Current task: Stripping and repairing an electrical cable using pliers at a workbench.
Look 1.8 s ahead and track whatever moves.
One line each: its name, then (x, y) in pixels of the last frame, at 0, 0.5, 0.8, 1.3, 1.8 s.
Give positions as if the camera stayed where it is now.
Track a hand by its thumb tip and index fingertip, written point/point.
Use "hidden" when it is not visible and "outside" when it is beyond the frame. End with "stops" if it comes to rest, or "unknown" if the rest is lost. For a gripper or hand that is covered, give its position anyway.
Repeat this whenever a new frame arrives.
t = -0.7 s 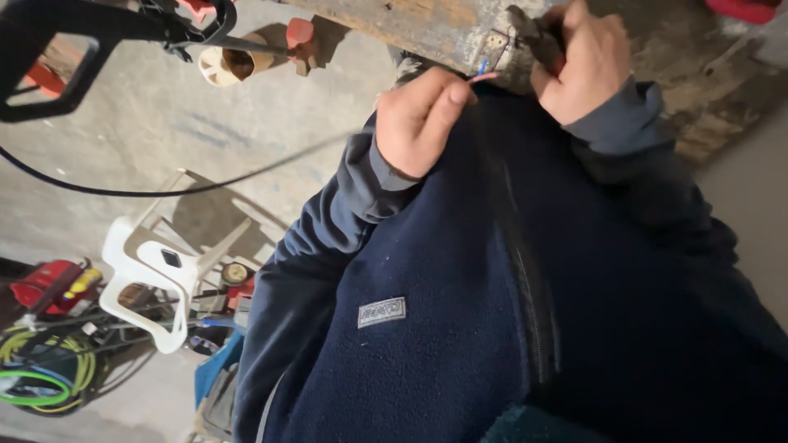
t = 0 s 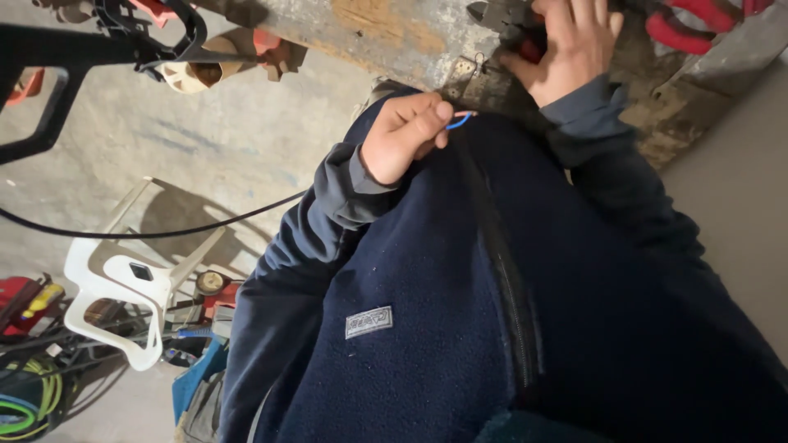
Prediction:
black electrical cable with blue and brown wires: (215, 225) (223, 231) (234, 199) (233, 221) (217, 180)
pliers with red and black handles: (515, 25) (592, 40) (592, 40) (592, 40) hidden
left hand: (436, 104)/(444, 133) (463, 104)/(472, 122) (474, 122)/(471, 128) (464, 118)/(477, 116) (460, 120)/(466, 105)
right hand: (518, 60)/(541, 22) (516, 93)/(532, 59) (472, 126)/(485, 134) (492, 101)/(491, 92) (490, 104)/(496, 98)

